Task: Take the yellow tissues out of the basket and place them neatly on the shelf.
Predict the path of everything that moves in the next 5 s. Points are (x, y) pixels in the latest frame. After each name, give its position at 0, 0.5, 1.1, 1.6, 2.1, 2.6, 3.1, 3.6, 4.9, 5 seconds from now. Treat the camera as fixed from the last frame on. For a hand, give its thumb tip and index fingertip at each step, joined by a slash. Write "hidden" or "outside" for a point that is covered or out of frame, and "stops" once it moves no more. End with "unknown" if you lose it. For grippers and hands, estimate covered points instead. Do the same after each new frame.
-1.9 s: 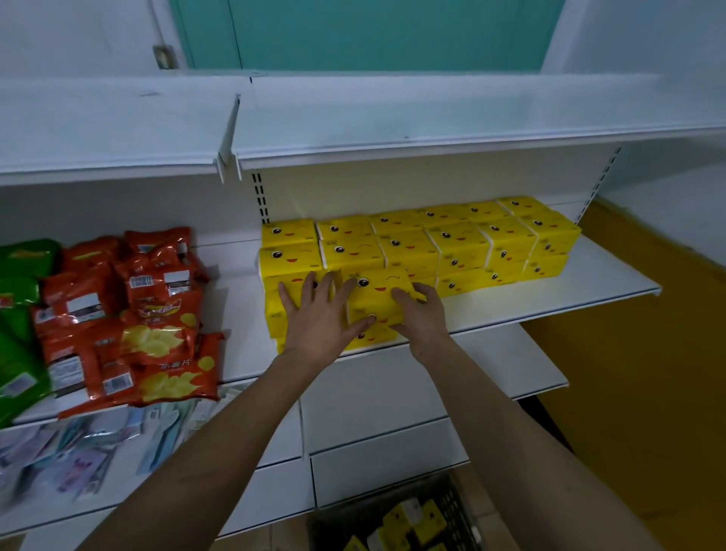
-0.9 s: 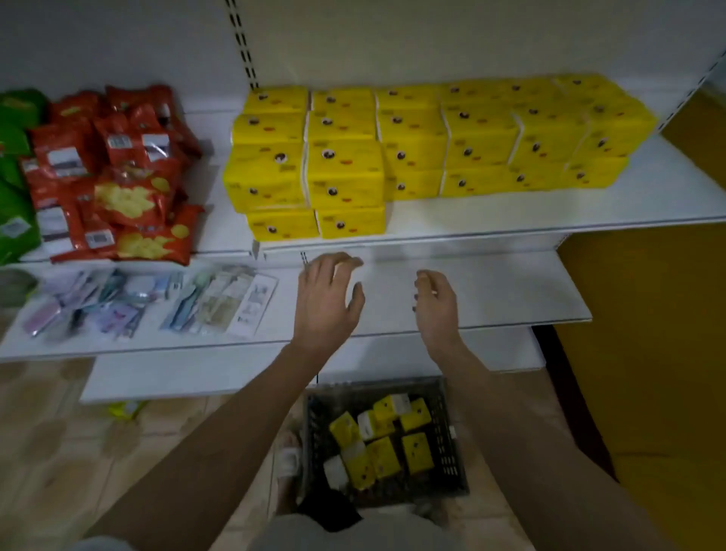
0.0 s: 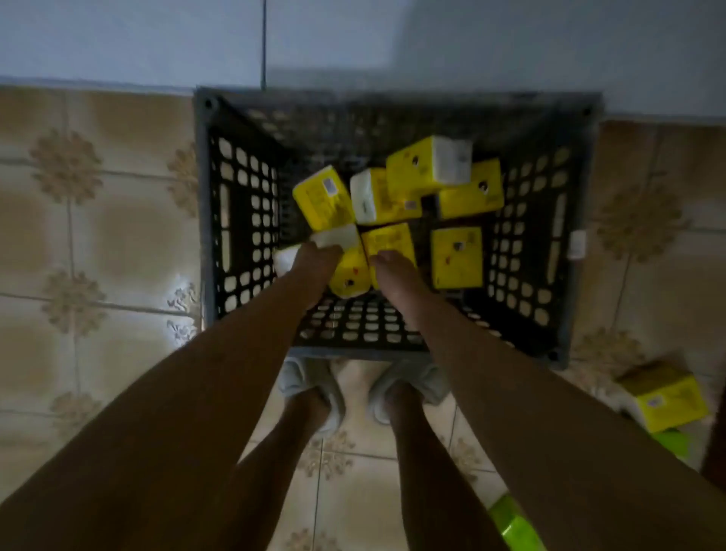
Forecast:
left hand: (342, 250)/(327, 246) (338, 280)/(339, 266) (356, 275)/(332, 258) (361, 245)/(327, 233) unknown
right hand: (381, 261)/(372, 265) (364, 276)/(346, 256) (362, 273)/(365, 248) (364, 243)/(379, 233) unknown

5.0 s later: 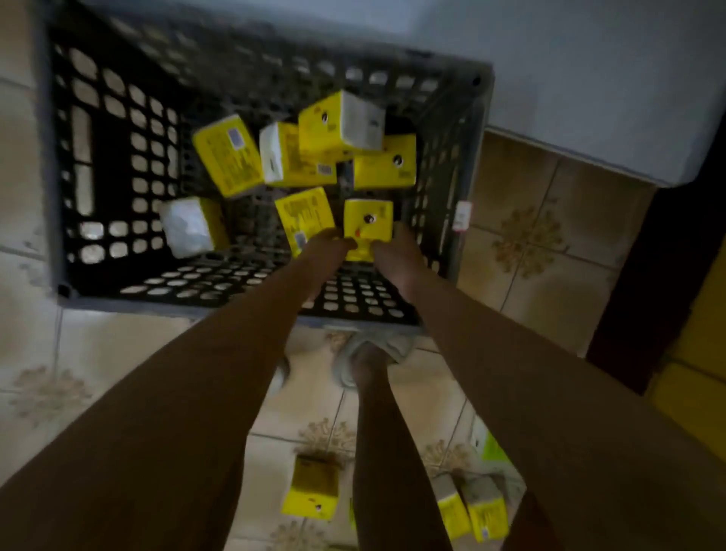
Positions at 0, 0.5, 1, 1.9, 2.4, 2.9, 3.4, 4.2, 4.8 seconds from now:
yellow tissue pack: (368, 226) (362, 234) (344, 253) hidden hidden hidden hidden hidden hidden
yellow tissue pack: (306, 219) (306, 219) (306, 219) (306, 219) (306, 219) (306, 219) (306, 219) (306, 219) (285, 228)
left hand: (360, 251)/(348, 244) (354, 240)/(345, 238) (336, 233)/(313, 247) unknown
right hand: (376, 250)/(374, 237) (362, 256)/(361, 243) (393, 279)/(389, 242) unknown

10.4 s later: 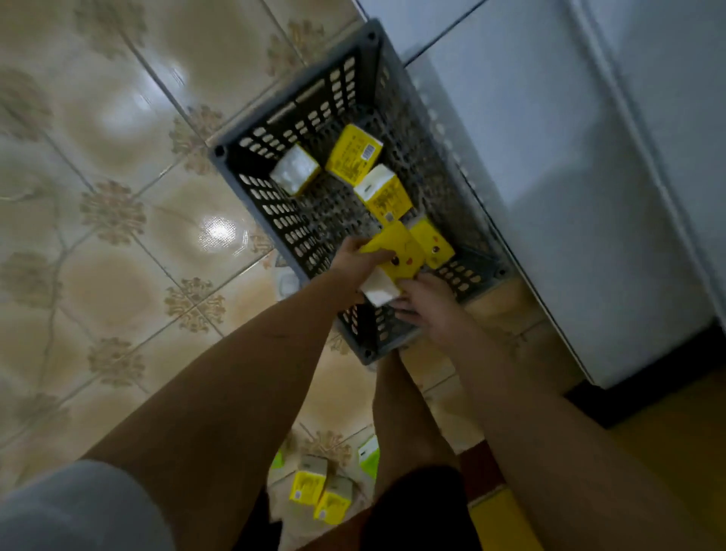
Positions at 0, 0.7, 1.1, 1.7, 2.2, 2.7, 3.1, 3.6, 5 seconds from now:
yellow tissue pack: (389, 261) (463, 430) hidden hidden hidden hidden hidden hidden hidden
yellow tissue pack: (431, 243) (431, 243) (431, 243) (431, 243) (431, 243) (431, 243) (431, 243) (431, 243) (387, 261)

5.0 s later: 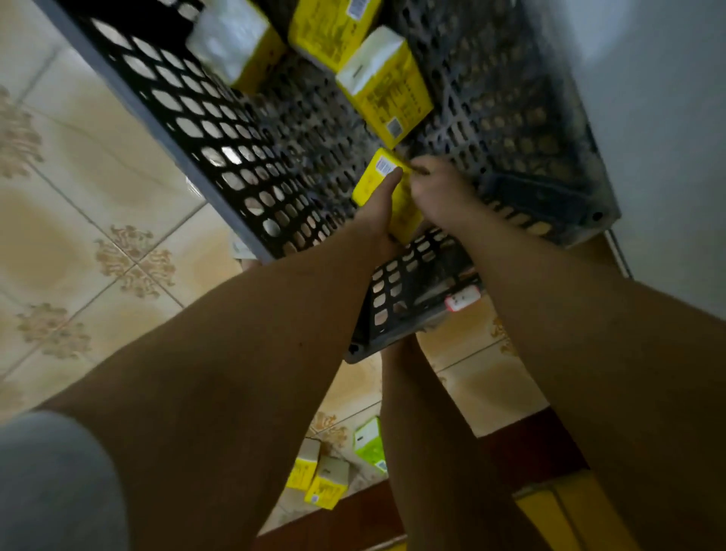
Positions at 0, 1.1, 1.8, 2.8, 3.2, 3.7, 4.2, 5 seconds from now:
yellow tissue pack: (385, 86) (385, 86) (385, 86) (385, 86) (385, 86) (385, 86) (385, 86) (395, 131)

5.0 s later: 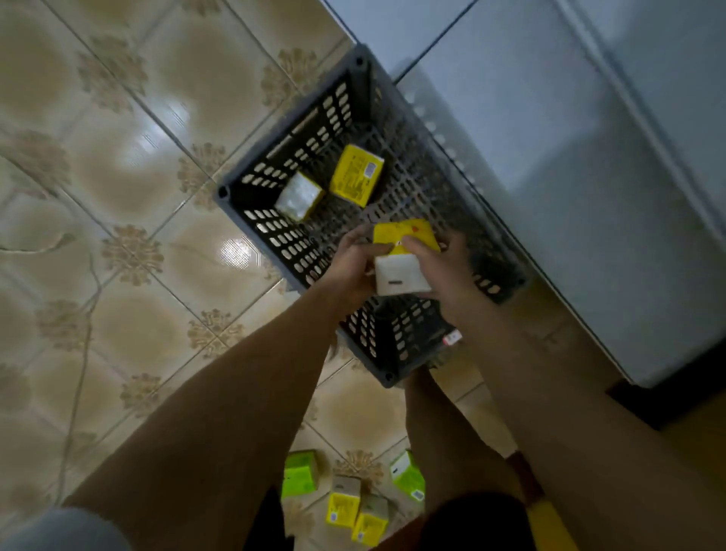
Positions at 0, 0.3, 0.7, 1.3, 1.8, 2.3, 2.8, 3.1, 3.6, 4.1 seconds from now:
yellow tissue pack: (404, 257) (418, 306) hidden hidden hidden hidden hidden hidden hidden hidden
left hand: (393, 247)/(380, 238) (397, 302)/(399, 268) unknown
right hand: (405, 235)/(430, 236) (428, 312)/(487, 253) unknown

